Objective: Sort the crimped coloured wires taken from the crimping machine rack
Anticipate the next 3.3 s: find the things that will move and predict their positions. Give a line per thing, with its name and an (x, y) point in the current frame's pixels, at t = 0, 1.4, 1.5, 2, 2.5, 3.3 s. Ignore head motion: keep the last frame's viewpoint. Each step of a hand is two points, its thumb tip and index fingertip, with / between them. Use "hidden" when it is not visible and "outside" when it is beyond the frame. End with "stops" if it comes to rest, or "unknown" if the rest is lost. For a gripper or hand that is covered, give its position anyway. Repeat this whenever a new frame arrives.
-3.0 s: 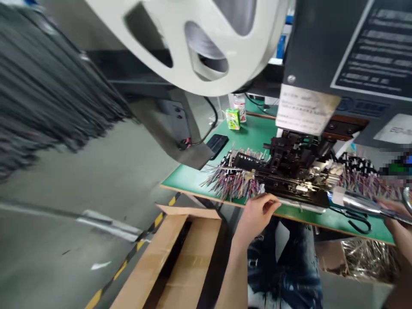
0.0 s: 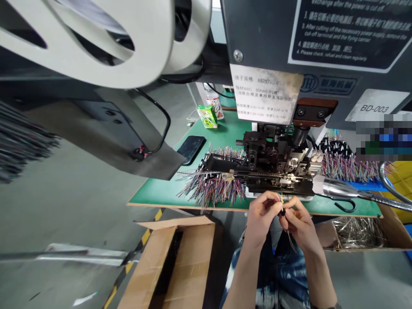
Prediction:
coloured wire bundle with black sleeve: (283, 212) (292, 207) (291, 205) (290, 204) (286, 205) (287, 199)
left hand: (284, 201)/(278, 205) (286, 204)/(286, 210) (286, 204)/(286, 211) (298, 219)/(289, 212) (295, 218)/(288, 216) (296, 208)/(290, 208)
right hand: (286, 209)/(285, 212) (294, 209)/(291, 204) (292, 209)/(290, 205) (289, 206)/(288, 200) (289, 197)/(288, 193) (286, 187)/(286, 185)

